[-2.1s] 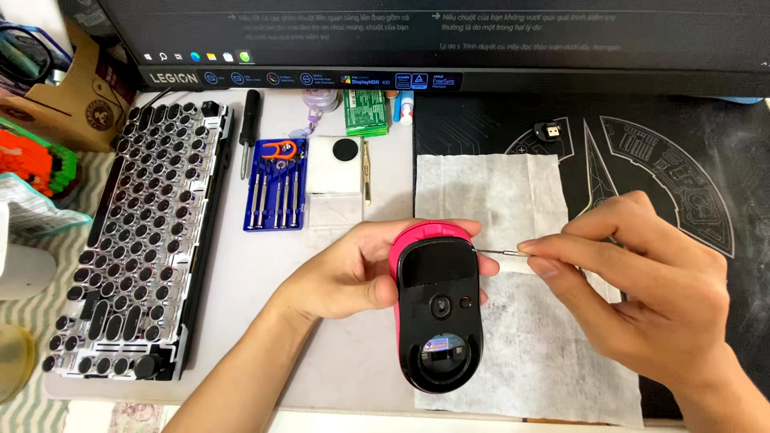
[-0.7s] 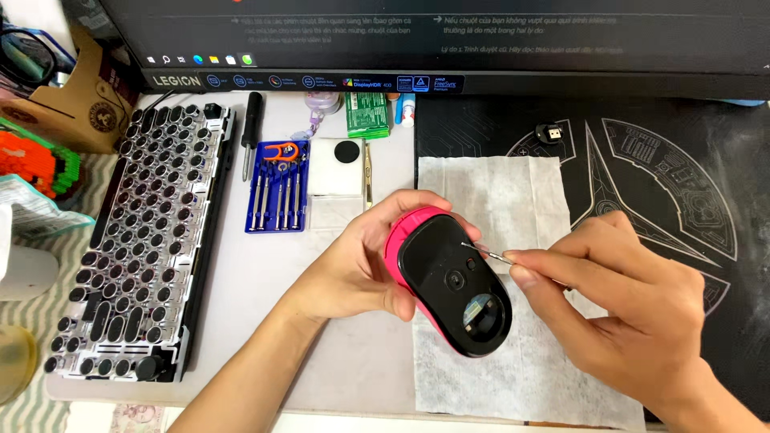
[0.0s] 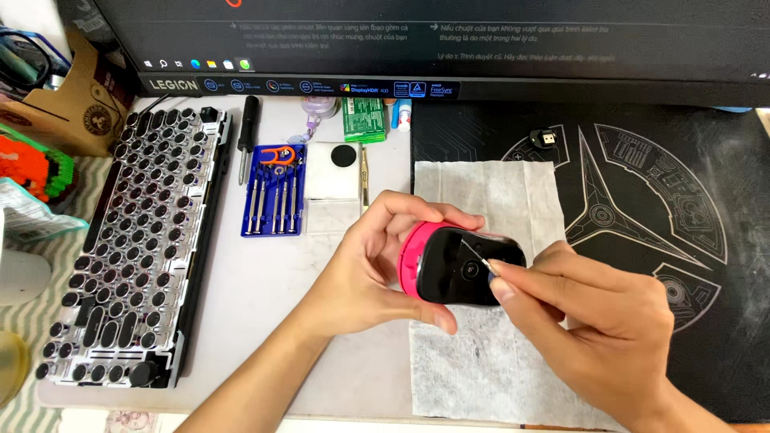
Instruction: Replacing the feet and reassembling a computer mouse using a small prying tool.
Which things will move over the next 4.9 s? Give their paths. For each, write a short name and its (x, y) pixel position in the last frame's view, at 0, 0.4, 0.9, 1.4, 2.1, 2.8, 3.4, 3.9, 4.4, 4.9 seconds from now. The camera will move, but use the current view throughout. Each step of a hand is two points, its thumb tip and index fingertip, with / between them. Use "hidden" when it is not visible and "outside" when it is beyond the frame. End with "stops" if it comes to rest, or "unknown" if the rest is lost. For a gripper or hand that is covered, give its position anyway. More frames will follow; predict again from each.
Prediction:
pink and black computer mouse: (462, 265) (455, 273) (455, 276) (452, 285) (441, 285) (453, 308) (437, 353) (426, 395) (425, 378) (429, 353)
small silver prying screwdriver: (490, 266) (493, 264) (492, 264) (500, 265) (496, 271) (513, 272) (489, 302) (471, 336) (469, 321) (471, 281)
wide black mouse foot pad: (436, 265) (428, 258) (430, 262) (431, 248) (428, 239) (454, 279) (458, 328) (461, 370) (459, 348) (455, 304)
curved black mouse foot strip: hidden hidden hidden (490, 354) (454, 350) (443, 375) (400, 410) (392, 424) outside (399, 416)
left hand: (444, 335)/(440, 223) (430, 333)/(437, 219) (432, 332)/(440, 225) (427, 322)/(458, 214) (449, 259)/(454, 224) (470, 308)/(457, 234) (459, 353)/(479, 272) (452, 406)/(474, 333) (453, 384)/(472, 314) (458, 337)/(472, 278)
right hand: (499, 284)/(492, 268) (504, 275)/(502, 262) (502, 277)/(498, 262) (509, 273)/(504, 263) (506, 274)/(499, 271) (506, 269)/(509, 267) (494, 296)/(489, 291) (481, 327)/(471, 332) (476, 325)/(463, 318) (475, 289)/(461, 289)

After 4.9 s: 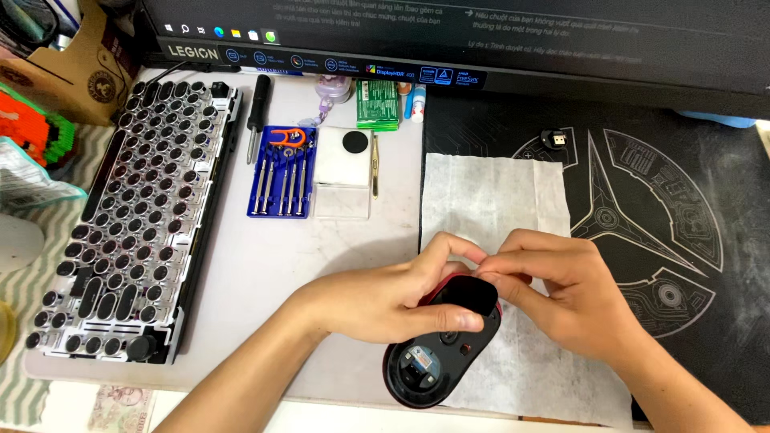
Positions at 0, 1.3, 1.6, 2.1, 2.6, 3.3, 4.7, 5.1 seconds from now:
pink and black computer mouse: (440, 340) (433, 311) (436, 305) (430, 318) (421, 321) (428, 373) (385, 319) (364, 294)
small silver prying screwdriver: (484, 272) (621, 183) (604, 184) stops
wide black mouse foot pad: (468, 293) (498, 233) (502, 205) (503, 216) (497, 228) (471, 221) (354, 154) (372, 156)
curved black mouse foot strip: (408, 401) (416, 394) (419, 412) (445, 408) (410, 429) hidden (184, 427) (220, 384)
left hand: (472, 325)/(485, 269) (461, 255)/(484, 245) (462, 253)/(489, 227) (467, 256)/(500, 229) (465, 251)/(509, 245) (477, 344)/(500, 350) (413, 299)/(426, 288) (391, 261)/(402, 254)
right hand: (488, 280)/(473, 279) (604, 178)/(602, 178) (592, 181)/(590, 171) (523, 236)/(529, 211) (517, 248)/(505, 234) (494, 242)/(481, 221) (357, 170)/(354, 143) (368, 148)/(361, 112)

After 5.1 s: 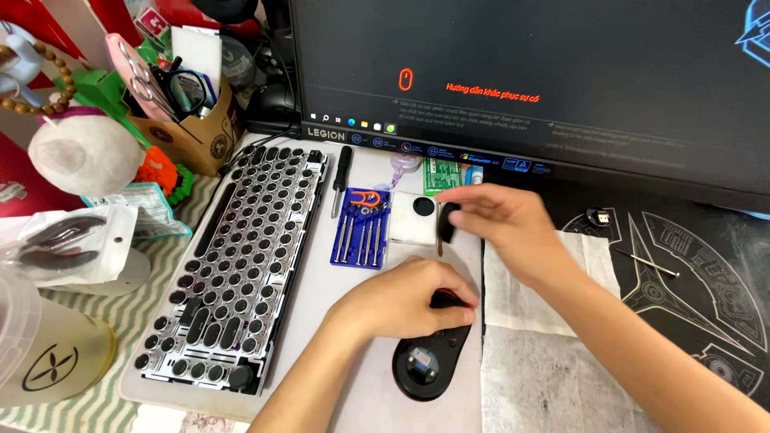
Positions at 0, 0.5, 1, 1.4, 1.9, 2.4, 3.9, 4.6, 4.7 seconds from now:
pink and black computer mouse: (432, 345) (431, 335) (431, 335) (431, 335) (431, 335) (431, 335) (495, 283) (481, 294) (483, 293)
wide black mouse foot pad: (448, 221) (404, 209) stops
curved black mouse foot strip: (416, 395) (450, 342) (450, 342) (450, 342) (450, 342) (450, 342) (638, 262) (572, 233) (566, 229)
left hand: (472, 315)/(477, 309) (395, 233)/(386, 222) (395, 242)/(381, 197) (394, 243)/(391, 221) (390, 238)/(397, 233) (391, 239)/(398, 234) (511, 285)/(514, 244) (468, 230)/(527, 268) (463, 231)/(530, 262)
right hand: (450, 216)/(445, 186) (407, 198)/(404, 182) (406, 200)/(399, 187) (401, 195)/(391, 189) (401, 198)/(393, 189) (436, 199)/(412, 163) (566, 315)/(577, 258) (648, 266)/(650, 266) (652, 266)/(652, 271)

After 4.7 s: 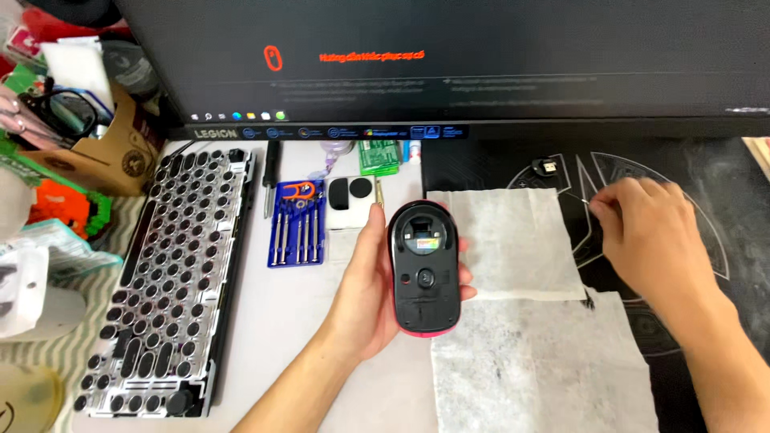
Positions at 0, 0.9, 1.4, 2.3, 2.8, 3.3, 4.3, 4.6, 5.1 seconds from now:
pink and black computer mouse: (423, 268) (441, 280) (443, 283) (455, 290) (462, 292) (463, 290) (442, 266) (447, 267) (451, 284)
small silver prying screwdriver: (593, 204) (486, 279) (489, 279) (495, 268) (499, 262) (496, 262) (481, 265) stops
curved black mouse foot strip: (422, 206) (421, 224) (424, 228) (431, 225) (435, 228) (433, 228) (418, 215) (424, 219) (436, 227)
left hand: (378, 211)/(455, 231) (402, 246)/(441, 220) (405, 253)/(445, 228) (413, 243)/(454, 230) (416, 234)/(459, 222) (416, 239)/(451, 222) (407, 251)/(424, 204) (417, 256)/(431, 207) (418, 255)/(449, 219)
right hand: (596, 208)/(598, 214) (491, 274)/(481, 274) (496, 275)/(487, 276) (502, 267)/(491, 269) (505, 262)/(486, 266) (501, 264)/(486, 270) (489, 275)/(483, 273) (488, 276)/(483, 273) (495, 275)/(487, 272)

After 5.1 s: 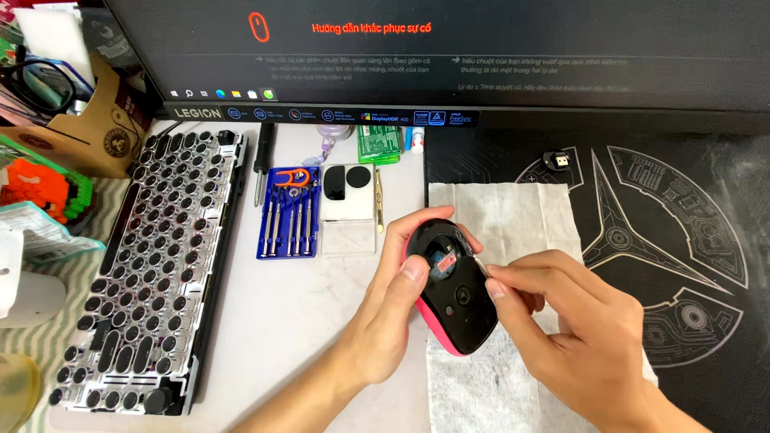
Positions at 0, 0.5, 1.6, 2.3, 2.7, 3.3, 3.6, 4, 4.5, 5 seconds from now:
pink and black computer mouse: (450, 286) (450, 289) (400, 306) (413, 325) (413, 327) (422, 322) (418, 334) (415, 337) (415, 341) (415, 355)
small silver prying screwdriver: (488, 273) (486, 272) (492, 278) (486, 282) (488, 281) (489, 280) (487, 286) (487, 287) (487, 297) (492, 311)
curved black mouse foot strip: (436, 224) (436, 226) (421, 242) (432, 270) (434, 272) (447, 281) (450, 292) (449, 301) (452, 308) (455, 320)
left hand: (414, 258)/(451, 217) (418, 259)/(457, 218) (425, 280)/(456, 255) (448, 310)/(463, 299) (451, 306)/(463, 294) (453, 309)/(469, 288) (458, 320)/(469, 301) (429, 338)/(465, 305) (470, 334)/(465, 315) (473, 353)/(468, 332)
right hand: (498, 280)/(490, 277) (493, 279)/(488, 278) (502, 279)/(496, 279) (507, 278)/(499, 279) (510, 269)/(502, 274) (506, 276)/(495, 296) (504, 278)/(498, 291) (510, 277)/(494, 282) (503, 285)/(501, 301) (506, 290)/(495, 305)

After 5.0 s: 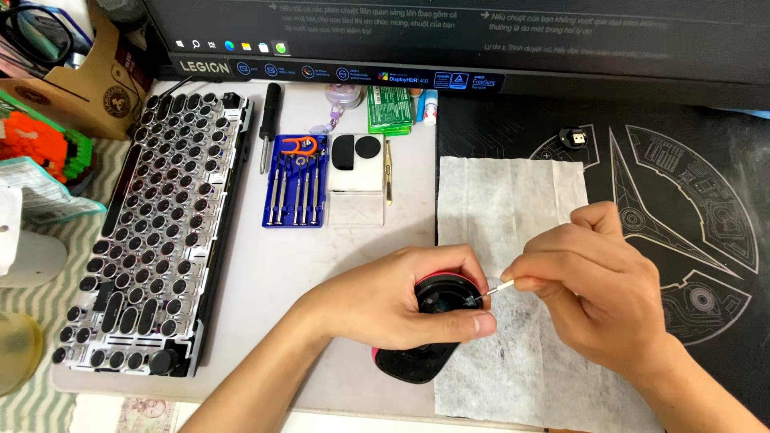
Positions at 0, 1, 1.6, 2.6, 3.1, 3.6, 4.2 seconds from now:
pink and black computer mouse: (427, 326) (421, 335) (408, 369) (423, 312) (428, 319) (425, 334) (408, 366)
small silver prying screwdriver: (507, 285) (496, 282) (485, 329) (496, 285) (493, 289) (485, 295) (477, 323)
curved black mouse foot strip: (469, 292) (469, 297) (466, 341) (461, 283) (465, 286) (469, 304) (465, 348)
left hand: (488, 325)/(482, 304) (472, 310)/(476, 292) (454, 366)/(462, 353) (472, 297)/(474, 277) (474, 296)/(475, 279) (467, 314)/(477, 299) (452, 366)/(464, 349)
right hand: (523, 264)/(510, 279) (511, 266)/(500, 274) (496, 326)/(491, 323) (505, 279)/(504, 280) (502, 287)/(505, 285) (495, 295)/(492, 286) (495, 326)/(475, 315)

